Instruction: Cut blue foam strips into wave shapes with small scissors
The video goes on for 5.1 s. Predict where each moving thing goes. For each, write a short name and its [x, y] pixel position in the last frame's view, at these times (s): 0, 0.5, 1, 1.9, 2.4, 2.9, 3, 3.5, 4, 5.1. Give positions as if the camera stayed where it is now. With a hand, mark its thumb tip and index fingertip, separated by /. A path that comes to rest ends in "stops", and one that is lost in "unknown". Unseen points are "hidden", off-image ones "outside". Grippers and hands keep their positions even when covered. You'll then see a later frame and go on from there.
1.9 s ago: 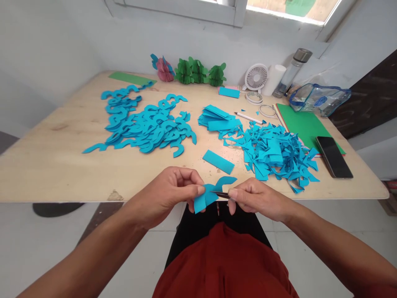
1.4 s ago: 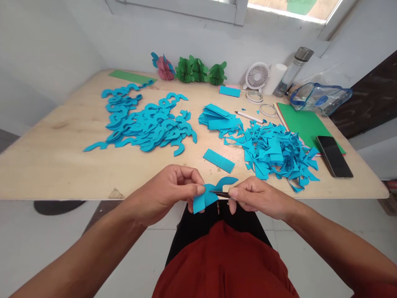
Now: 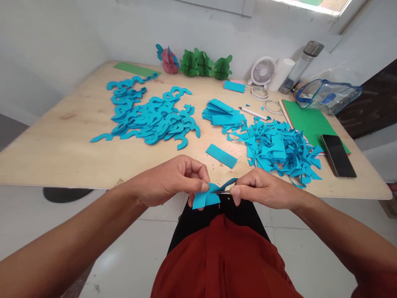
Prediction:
small scissors: [225, 192] [227, 184] [226, 178] [233, 163] [247, 148] [224, 171] [224, 172] [226, 177] stops
blue foam wave cutout: [209, 195] [211, 188] [213, 183] [223, 168] [218, 151] [215, 153] [214, 154] [219, 160] [220, 163] [219, 164]
left hand: [217, 191]/[205, 194] [217, 187]/[208, 190] [218, 180]/[210, 183] [231, 164]/[223, 167] [216, 151]/[209, 156] [212, 157]/[209, 163] [213, 158]/[209, 163] [217, 165]/[215, 169] [220, 168]/[216, 173] [218, 168]/[214, 173]
right hand: [227, 192]/[237, 211] [230, 187]/[241, 202] [230, 179]/[243, 192] [237, 162]/[252, 176] [255, 150]/[246, 168] [228, 173]/[220, 187] [227, 174]/[220, 189] [230, 179]/[222, 196] [229, 182]/[221, 197] [229, 182]/[225, 198]

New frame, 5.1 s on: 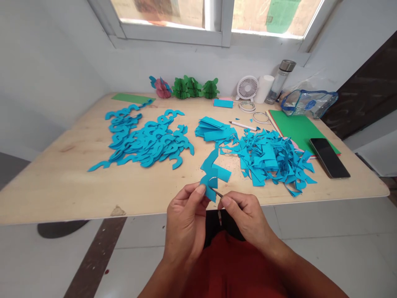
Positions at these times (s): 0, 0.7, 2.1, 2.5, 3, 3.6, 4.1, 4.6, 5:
small scissors: [218, 195] [221, 196] [219, 196] [222, 194] [231, 191] [236, 178] stops
blue foam wave cutout: [208, 181] [210, 181] [206, 203] [203, 209] [188, 197] [166, 182] [164, 174] [165, 177] [165, 177]
blue wave-shaped template: hidden hidden hidden hidden hidden hidden hidden [165, 178] [200, 198]
left hand: [207, 186]/[204, 190] [210, 185]/[206, 189] [206, 196]/[204, 195] [202, 197]/[201, 198] [189, 188]/[190, 193] [166, 170]/[169, 166] [167, 176]/[169, 173] [164, 172]/[161, 177] [202, 188]/[196, 191]
right hand: [220, 197]/[219, 214] [221, 197]/[220, 216] [212, 201]/[217, 210] [212, 200]/[217, 209] [236, 196]/[228, 207] [239, 183]/[233, 193] [235, 184]/[230, 195] [236, 184]/[230, 194] [225, 185]/[223, 185]

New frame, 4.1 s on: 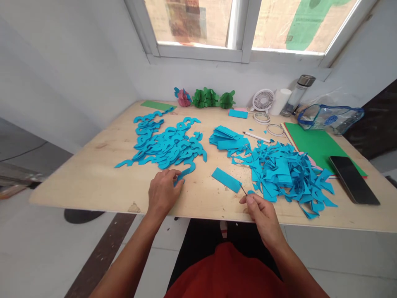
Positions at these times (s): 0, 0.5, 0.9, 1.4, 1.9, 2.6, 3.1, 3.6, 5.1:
small scissors: [244, 191] [245, 191] [247, 192] [256, 192] [266, 187] [249, 197] [247, 201] [243, 177] [237, 170]
blue wave-shaped template: hidden [179, 182] [211, 207] [238, 211] [245, 204] [220, 194] [220, 198] [220, 191] hidden
rectangular blue foam strip: [226, 180] [226, 180] [226, 180] [230, 182] [226, 182] [219, 194] [215, 195] [216, 190] [220, 193]
left hand: [181, 180]/[183, 177] [179, 177]/[176, 180] [214, 197]/[207, 199] [224, 183]/[230, 177] [218, 185]/[223, 182] [218, 188]/[226, 198] [217, 189]/[219, 203] [218, 190]/[221, 194] [223, 196]/[226, 191]
right hand: [247, 197]/[240, 207] [247, 197]/[240, 206] [236, 196]/[234, 197] [245, 196]/[246, 202] [254, 189]/[255, 196] [235, 202]/[231, 208] [238, 209]/[230, 213] [234, 182]/[231, 180] [225, 179]/[233, 187]

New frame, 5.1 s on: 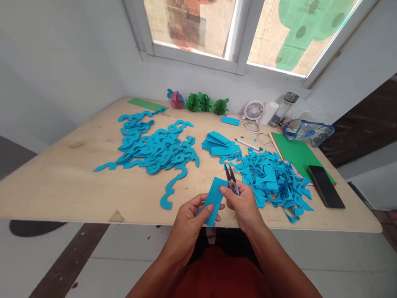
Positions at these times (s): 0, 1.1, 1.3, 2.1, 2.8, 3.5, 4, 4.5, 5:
small scissors: [231, 179] [241, 181] [241, 183] [225, 192] [227, 189] [226, 192] stops
blue wave-shaped template: hidden hidden hidden [221, 211] [214, 209] stops
rectangular blue foam strip: [215, 201] [215, 190] [214, 188] [217, 209] [212, 205] [213, 208] stops
left hand: [217, 204]/[220, 199] [211, 202]/[208, 206] [207, 198]/[200, 202] [210, 205]/[204, 209] [208, 197]/[206, 203] [207, 194]/[203, 201] [207, 200]/[206, 201] [207, 201]/[205, 206] [206, 200]/[204, 206]
right hand: [220, 187]/[227, 195] [227, 184]/[238, 195] [226, 186]/[238, 196] [215, 200]/[221, 207] [215, 196]/[220, 205] [214, 201]/[220, 209] stops

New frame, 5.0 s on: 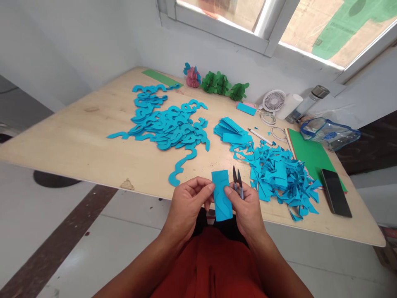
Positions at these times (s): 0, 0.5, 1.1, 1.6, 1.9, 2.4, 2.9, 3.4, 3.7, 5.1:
small scissors: [238, 182] [238, 182] [238, 182] [238, 183] [238, 185] [238, 184] [239, 184] [238, 184] [237, 184] [229, 186]
left hand: [218, 185]/[215, 190] [217, 186]/[215, 191] [217, 187]/[215, 191] [216, 187]/[215, 192] [216, 189]/[214, 194] [217, 187]/[214, 191] [219, 193]/[215, 192] [219, 191]/[216, 197] [219, 190]/[216, 196] [221, 187]/[216, 194]
right hand: [224, 188]/[227, 196] [224, 188]/[227, 197] [223, 189]/[227, 197] [223, 190]/[227, 198] [223, 192]/[228, 199] [223, 191]/[227, 198] [224, 190]/[227, 197] [224, 192]/[228, 199] [223, 191]/[227, 199] [232, 191]/[226, 208]

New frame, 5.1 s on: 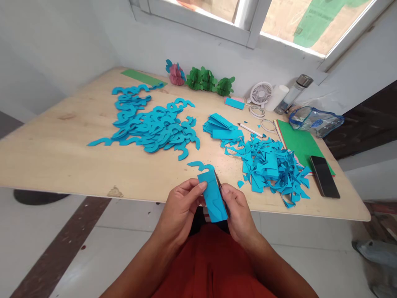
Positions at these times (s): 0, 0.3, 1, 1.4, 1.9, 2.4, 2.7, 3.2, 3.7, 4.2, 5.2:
small scissors: [219, 182] [218, 183] [220, 183] [220, 183] [220, 183] [221, 184] [222, 184] [233, 176] [230, 179] [231, 182] [227, 195]
blue wave-shaped template: [213, 198] [213, 198] [214, 201] [214, 200] [214, 203] [215, 206] [215, 204] [210, 215] [203, 212] [202, 210] [193, 205]
rectangular blue foam strip: [213, 196] [212, 197] [214, 199] [214, 199] [213, 202] [214, 204] [215, 202] [210, 213] [204, 211] [202, 209] [194, 204]
left hand: [210, 184]/[206, 191] [209, 184]/[205, 191] [212, 185]/[208, 194] [212, 185]/[209, 194] [212, 187]/[208, 195] [214, 189]/[209, 196] [213, 188]/[208, 195] [216, 195]/[210, 206] [220, 197]/[213, 202] [220, 194]/[211, 203] [207, 188]/[200, 195]
right hand: [222, 186]/[219, 204] [221, 187]/[215, 202] [223, 188]/[215, 204] [224, 189]/[217, 206] [224, 189]/[213, 202] [225, 191]/[218, 210] [228, 189]/[217, 205] [223, 185]/[223, 189] [219, 189]/[224, 197] [220, 191]/[224, 196] [230, 195]/[223, 211]

